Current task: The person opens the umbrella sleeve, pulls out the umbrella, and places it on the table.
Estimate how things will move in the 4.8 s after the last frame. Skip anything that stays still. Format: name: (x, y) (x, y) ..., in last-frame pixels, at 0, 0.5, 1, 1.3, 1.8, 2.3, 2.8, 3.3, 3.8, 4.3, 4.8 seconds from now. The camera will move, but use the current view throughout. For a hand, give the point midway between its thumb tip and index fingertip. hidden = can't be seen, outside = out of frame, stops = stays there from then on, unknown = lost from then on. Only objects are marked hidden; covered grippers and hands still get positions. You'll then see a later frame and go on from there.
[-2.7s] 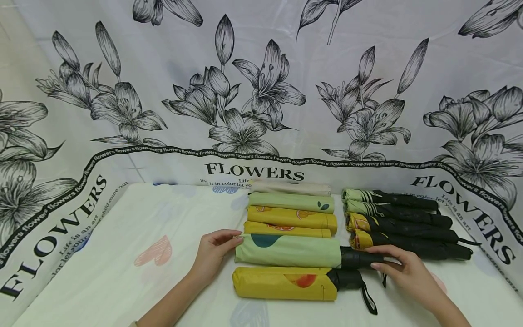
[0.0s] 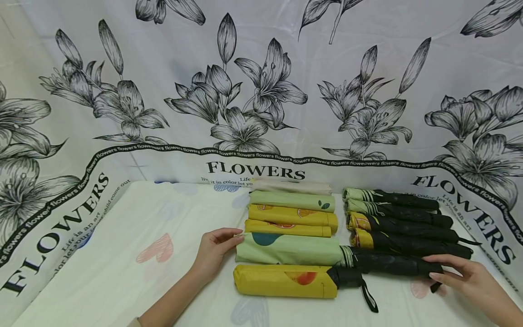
black and green folded umbrella: (387, 263) (396, 265) (395, 265) (397, 265) (397, 265) (397, 265) (398, 266) (406, 265) (417, 266) stops
right hand: (424, 268) (435, 272) (437, 267) (424, 255) (375, 255) (365, 261) (368, 263) (380, 263) (392, 264) stops

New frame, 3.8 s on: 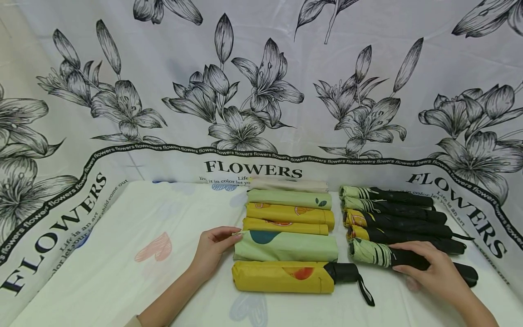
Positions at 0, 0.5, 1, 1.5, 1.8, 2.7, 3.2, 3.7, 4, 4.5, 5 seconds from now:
left hand: (235, 235) (235, 235) (236, 235) (231, 233) (226, 240) (236, 268) (238, 271) (237, 272) (236, 270) (236, 269) (232, 263)
right hand: (388, 260) (391, 262) (390, 261) (385, 255) (374, 254) (341, 267) (337, 275) (338, 277) (338, 279) (342, 279) (352, 280)

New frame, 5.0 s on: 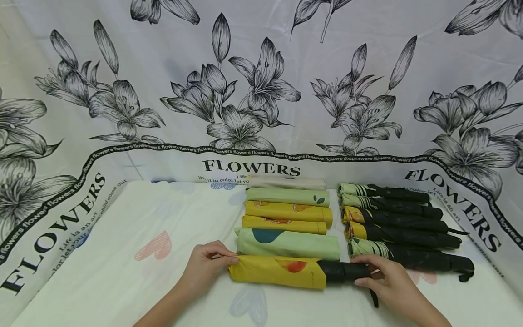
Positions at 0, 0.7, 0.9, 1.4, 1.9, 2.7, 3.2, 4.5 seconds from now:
black and yellow folded umbrella: (344, 272) (357, 273) (361, 273) (365, 274) (372, 276) (375, 277) (375, 277) (389, 278)
right hand: (349, 275) (379, 276) (383, 276) (393, 276) (406, 279) (405, 275) (365, 270) (366, 279)

